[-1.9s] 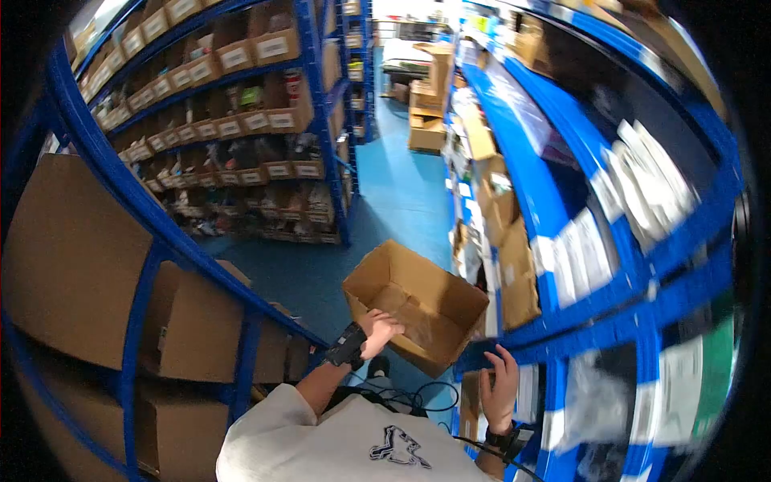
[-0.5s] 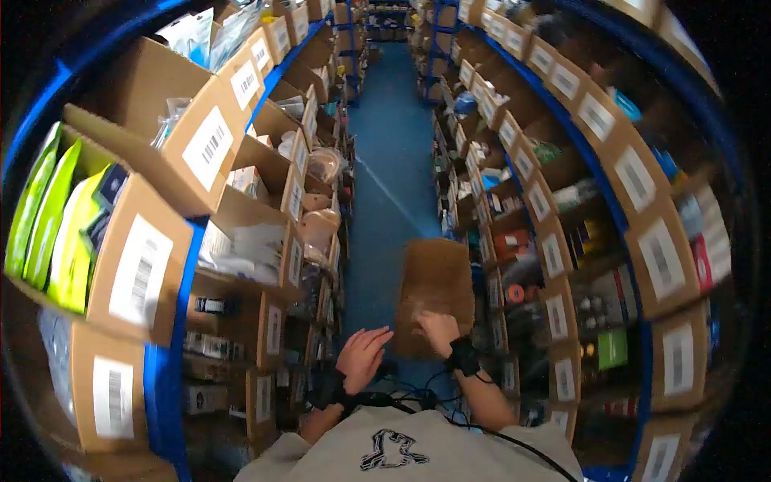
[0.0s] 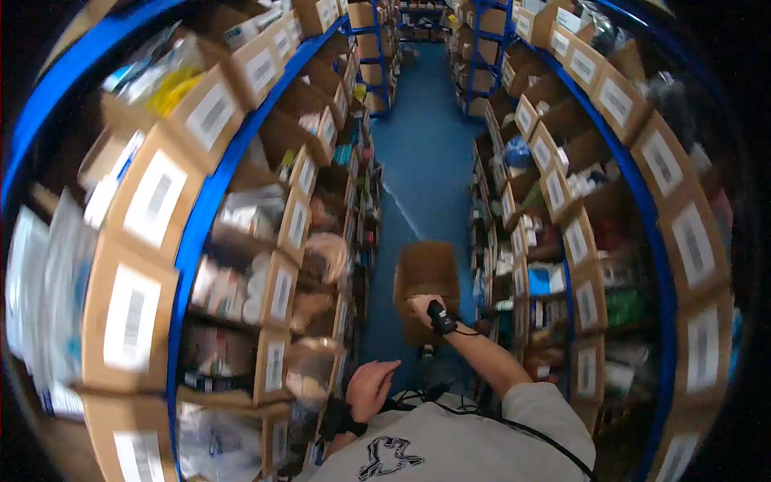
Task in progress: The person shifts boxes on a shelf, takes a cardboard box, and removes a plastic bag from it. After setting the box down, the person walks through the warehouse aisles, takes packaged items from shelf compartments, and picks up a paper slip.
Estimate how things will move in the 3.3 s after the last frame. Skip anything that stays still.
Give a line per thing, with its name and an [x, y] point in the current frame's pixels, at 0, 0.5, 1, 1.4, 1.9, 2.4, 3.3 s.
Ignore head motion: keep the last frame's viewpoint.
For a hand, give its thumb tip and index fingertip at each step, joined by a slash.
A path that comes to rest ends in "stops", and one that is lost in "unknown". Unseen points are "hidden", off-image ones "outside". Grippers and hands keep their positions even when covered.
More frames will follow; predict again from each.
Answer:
open empty cardboard box: [426, 287] [422, 153] [440, 110] [457, 96] [503, 98] [541, 114] [615, 133]
left hand: [391, 374]/[397, 362] [410, 166]/[413, 156] [404, 80]/[406, 77] [409, 51]/[411, 49] [445, 37]/[448, 36] [512, 46]/[515, 46] [601, 80]/[604, 81]
right hand: [413, 308]/[414, 306] [417, 168]/[418, 169] [432, 114]/[436, 112] [449, 96]/[454, 97] [498, 97]/[501, 99] [537, 109]/[539, 114] [609, 130]/[610, 133]

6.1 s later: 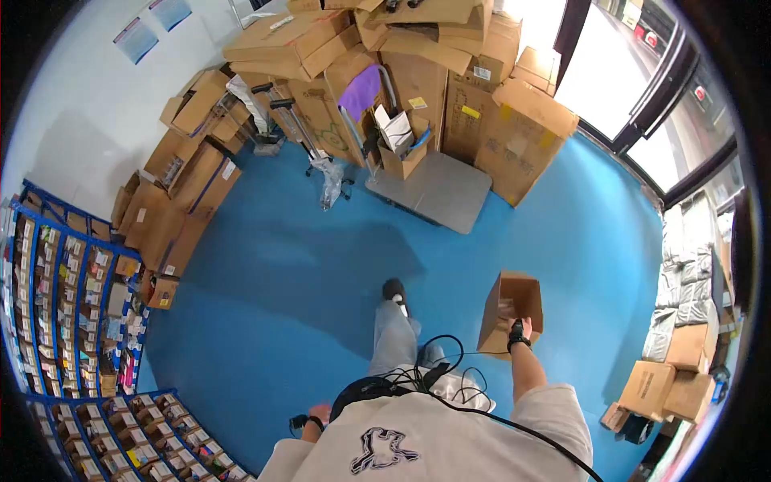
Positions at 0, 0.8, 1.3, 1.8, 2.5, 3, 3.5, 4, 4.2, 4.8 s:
open empty cardboard box: [511, 313] [448, 166] [432, 158] [432, 158] hidden hidden hidden hidden hidden hidden
left hand: [329, 408]/[331, 407] [318, 308]/[315, 308] unknown
right hand: [513, 321]/[512, 328] [444, 184]/[448, 188] unknown

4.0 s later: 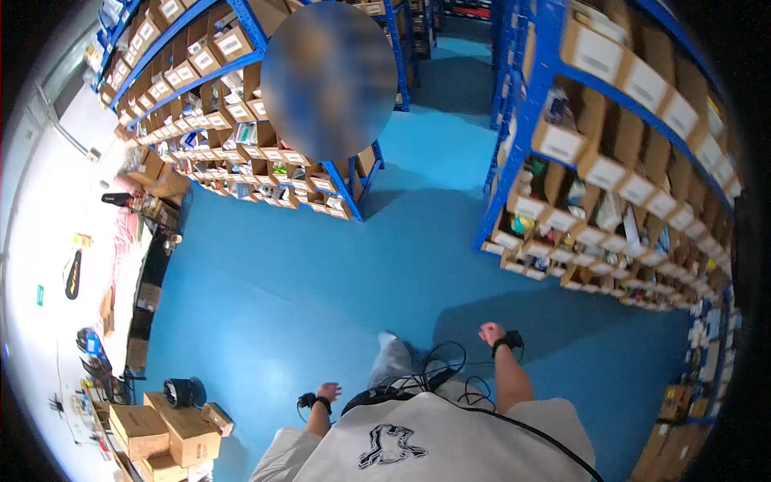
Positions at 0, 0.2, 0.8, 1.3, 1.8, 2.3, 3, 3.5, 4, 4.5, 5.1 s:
left hand: [336, 382]/[341, 381] [339, 376]/[340, 378] [373, 149]/[374, 151] [390, 90]/[389, 89] [426, 44]/[427, 44] [434, 24]/[432, 24] [413, 6]/[411, 6] [396, 6]/[392, 7] [390, 1]/[388, 1] stops
right hand: [482, 326]/[479, 329] [459, 256]/[456, 260] [467, 213]/[471, 215] [477, 123]/[476, 125] [491, 107]/[489, 110] [483, 56]/[484, 58] [427, 8]/[425, 7] [413, 7]/[410, 3] stops

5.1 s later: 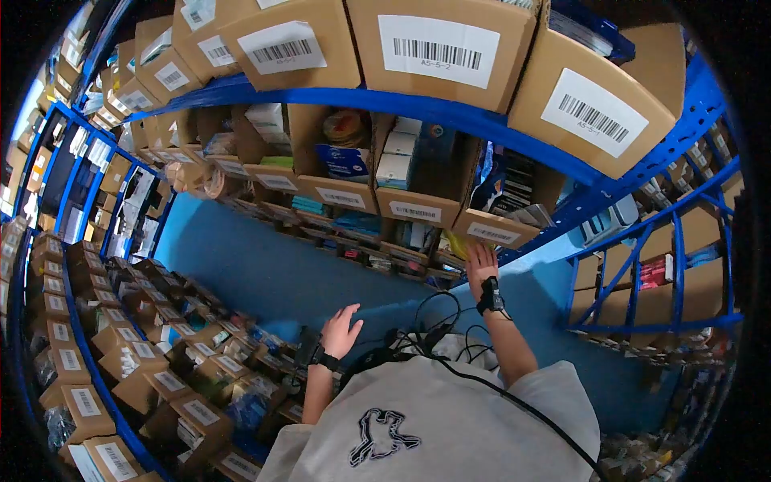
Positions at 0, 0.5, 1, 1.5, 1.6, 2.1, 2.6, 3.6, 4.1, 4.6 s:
left hand: [360, 321]/[356, 304] [372, 323]/[368, 307] [378, 319]/[371, 305] [296, 336]/[286, 327] [268, 334]/[257, 326] [171, 326]/[152, 329] [130, 276]/[123, 276] [107, 200]/[106, 199] [111, 175]/[111, 172] [134, 132]/[136, 129]
right hand: [469, 261]/[466, 243] [465, 262]/[461, 243] [458, 274]/[446, 263] [324, 312]/[311, 305] [283, 307]/[271, 303] [170, 299]/[161, 301] [122, 244]/[117, 246] [118, 191]/[118, 191] [134, 156]/[136, 153] [159, 126]/[163, 122]

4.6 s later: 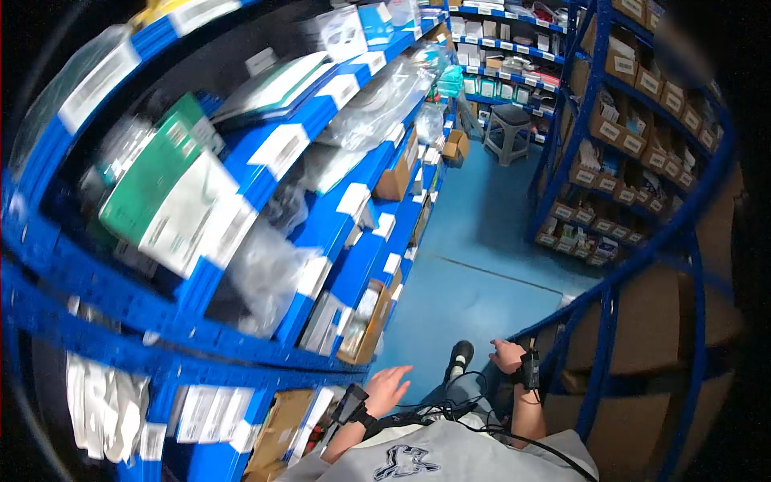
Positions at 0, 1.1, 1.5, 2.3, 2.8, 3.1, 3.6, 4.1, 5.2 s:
flat white product box: hidden [431, 10] [431, 10] [432, 8] [404, 9] stops
left hand: [408, 383]/[409, 367] [470, 109]/[469, 106] [474, 78]/[471, 74] [463, 53]/[461, 51] [459, 51]/[456, 49] [460, 51]/[457, 48] [468, 52]/[466, 51] [487, 59]/[487, 57] [524, 59]/[527, 57]
right hand: [489, 357]/[493, 343] [480, 116]/[476, 113] [478, 67]/[475, 64] [440, 12]/[440, 3] [413, 9]/[414, 9] [422, 8]/[418, 4] [479, 54]/[480, 53] [502, 76]/[506, 77] [513, 59]/[511, 58]

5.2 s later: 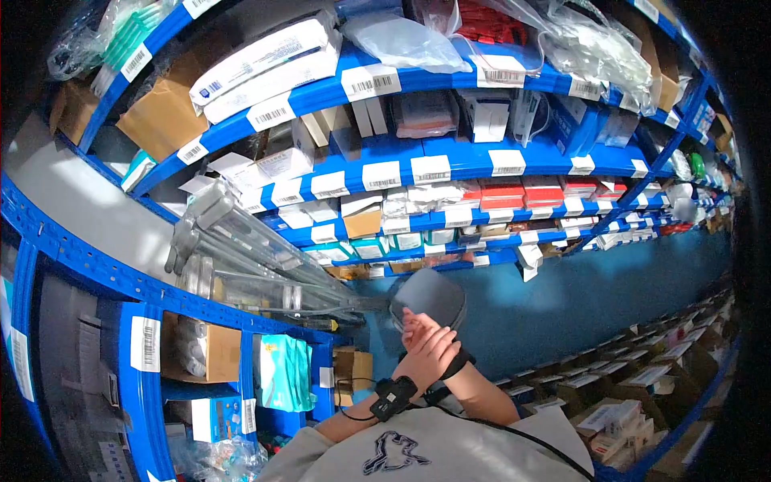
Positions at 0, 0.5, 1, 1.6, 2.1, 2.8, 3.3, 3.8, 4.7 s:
translucent pale plastic bag: [404, 45] [404, 45] [386, 39] [380, 32] [369, 37] [382, 45] [382, 45] hidden hidden
left hand: [446, 361]/[457, 341] [412, 353]/[427, 325] [347, 328]/[349, 310] [331, 329]/[331, 311] [342, 331]/[345, 314] [363, 261]/[413, 247] [399, 321]/[392, 298] [309, 427]/[330, 407] outside
right hand: [409, 311]/[403, 309] [399, 264]/[394, 255] [416, 75]/[405, 37] [375, 59]/[367, 53] [369, 102]/[352, 61] [377, 312]/[367, 277] [407, 315]/[386, 307] [395, 368]/[391, 357] [212, 435]/[203, 433]

